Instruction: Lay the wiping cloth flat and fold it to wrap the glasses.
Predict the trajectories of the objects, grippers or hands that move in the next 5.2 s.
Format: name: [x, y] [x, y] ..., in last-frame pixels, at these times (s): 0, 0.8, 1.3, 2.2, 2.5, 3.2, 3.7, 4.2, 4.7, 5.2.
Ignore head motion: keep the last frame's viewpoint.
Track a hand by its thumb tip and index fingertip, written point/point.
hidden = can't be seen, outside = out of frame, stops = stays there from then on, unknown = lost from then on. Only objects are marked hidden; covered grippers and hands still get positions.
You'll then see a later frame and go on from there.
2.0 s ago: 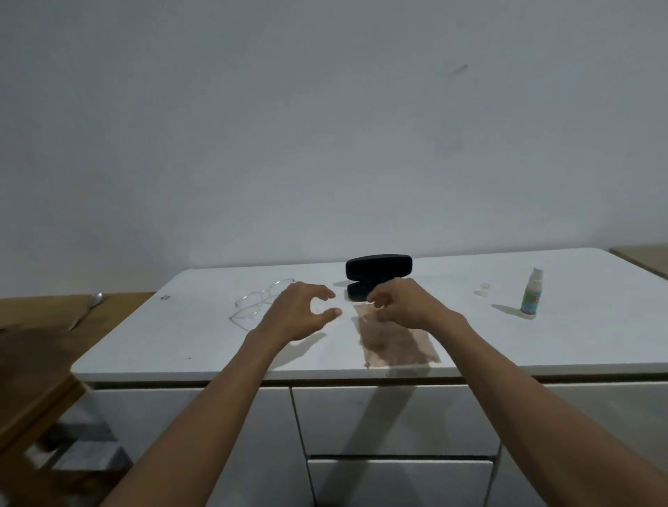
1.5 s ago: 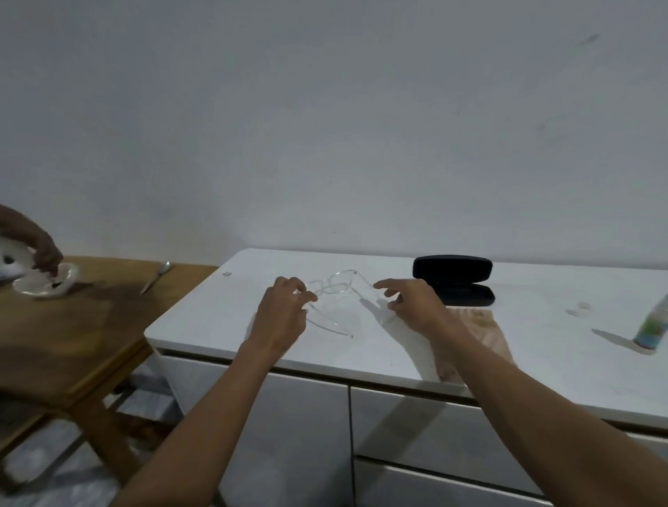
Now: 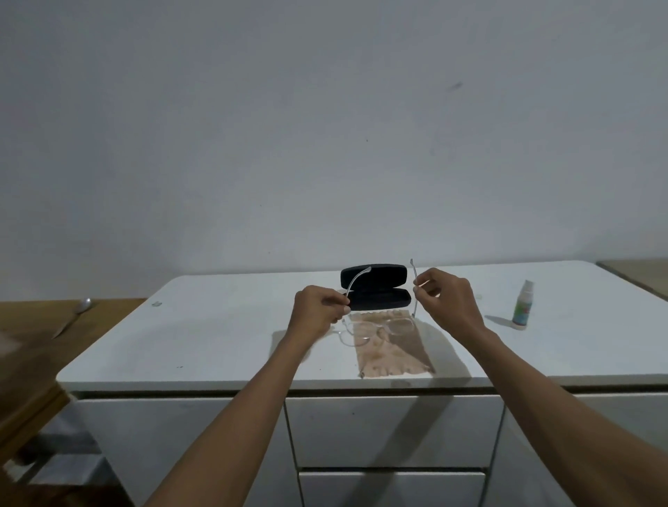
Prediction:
left hand: [345, 313]/[347, 305] [334, 328]/[349, 309] [352, 313]/[354, 314] [348, 316]/[354, 312] [338, 324]/[357, 327] [331, 333]/[339, 331] [372, 384]/[370, 369] [365, 358]/[367, 356] [353, 332]/[359, 334] [355, 325]/[350, 336]
right hand: [419, 291]/[417, 289] [443, 309]/[430, 300] [406, 311]/[409, 314] [425, 312]/[411, 313] [424, 312]/[414, 320] [445, 325]/[438, 325] [426, 374]/[421, 364] [423, 352]/[422, 351] [414, 320]/[411, 323] [413, 316]/[411, 316]

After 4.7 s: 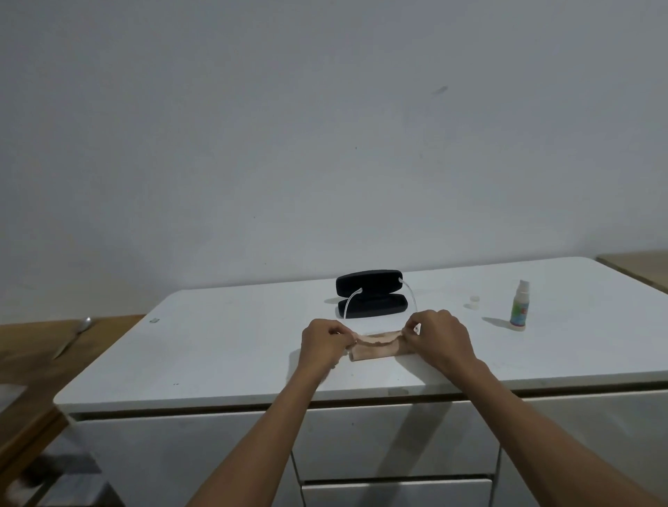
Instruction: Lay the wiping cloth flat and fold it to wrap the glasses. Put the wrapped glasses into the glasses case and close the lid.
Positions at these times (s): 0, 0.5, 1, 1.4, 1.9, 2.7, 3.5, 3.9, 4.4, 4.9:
clear-framed glasses: [380, 339] [380, 339] [380, 339] [384, 335] [382, 332] [384, 336] [379, 322] [371, 294] [369, 300] [369, 301]
beige wiping cloth: [379, 346] [379, 343] [384, 342] [384, 342] [384, 342] [383, 342] [378, 327] [369, 299] stops
left hand: [349, 340]/[355, 342] [351, 334]/[345, 344] [350, 331]/[350, 323] [345, 325]/[353, 318] [355, 333]/[362, 330] [368, 357]/[367, 331] [360, 335]/[368, 316] [352, 306]/[359, 289] [353, 307]/[360, 295] [352, 307]/[358, 297]
right hand: [410, 325]/[406, 328] [408, 322]/[407, 322] [419, 317]/[424, 313] [419, 312]/[416, 308] [401, 321]/[395, 316] [402, 352]/[397, 323] [400, 333]/[392, 309] [390, 303]/[381, 283] [390, 301]/[381, 290] [390, 295]/[382, 294]

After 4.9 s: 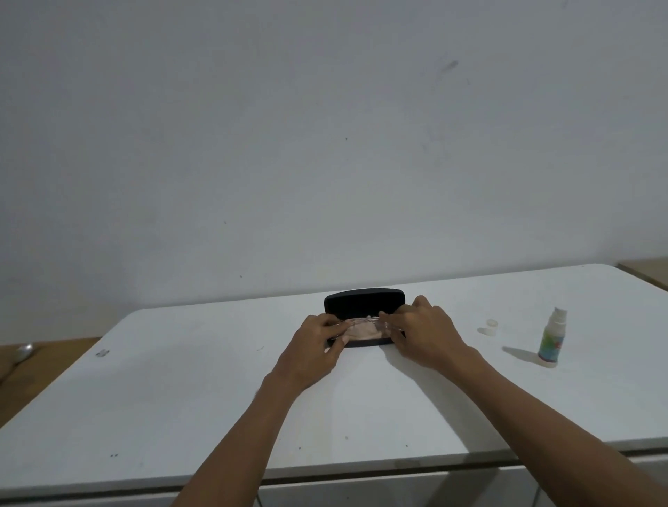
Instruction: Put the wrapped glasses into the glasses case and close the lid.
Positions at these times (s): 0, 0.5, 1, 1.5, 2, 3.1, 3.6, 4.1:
black glasses case: [364, 317] [364, 317] [364, 317] [364, 317] [364, 317] [367, 326] [364, 329] [360, 295]
left hand: [345, 336]/[351, 322] [344, 336]/[350, 316] [337, 339]/[339, 337] [335, 338]/[338, 338] [337, 338]/[338, 335] [341, 317]/[343, 309] [342, 350]/[341, 319] [339, 309]/[338, 289]
right hand: [391, 320]/[380, 317] [393, 326]/[383, 304] [403, 331]/[396, 334] [405, 335]/[399, 332] [404, 330]/[400, 335] [387, 311]/[387, 310] [389, 345]/[384, 315] [382, 304]/[378, 285]

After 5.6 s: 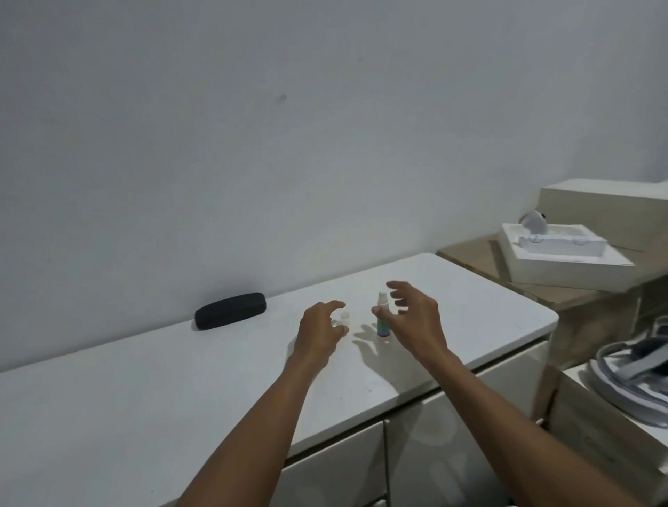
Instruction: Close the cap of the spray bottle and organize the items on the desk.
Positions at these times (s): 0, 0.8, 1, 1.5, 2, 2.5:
small spray bottle: [383, 316] [383, 313] [383, 314] [383, 314] [380, 310] [301, 302]
small clear bottle cap: [343, 319] [370, 279] [376, 286] [382, 293] [379, 290] [300, 284]
left hand: [345, 330]/[344, 306] [372, 286]/[369, 273] [377, 293]/[377, 279] [381, 300]/[384, 285] [351, 315]/[344, 295] [252, 336]/[229, 336]
right hand: [374, 310]/[386, 287] [373, 320]/[378, 304] [373, 321]/[378, 305] [374, 320]/[376, 307] [371, 319]/[375, 309] [296, 309]/[299, 301]

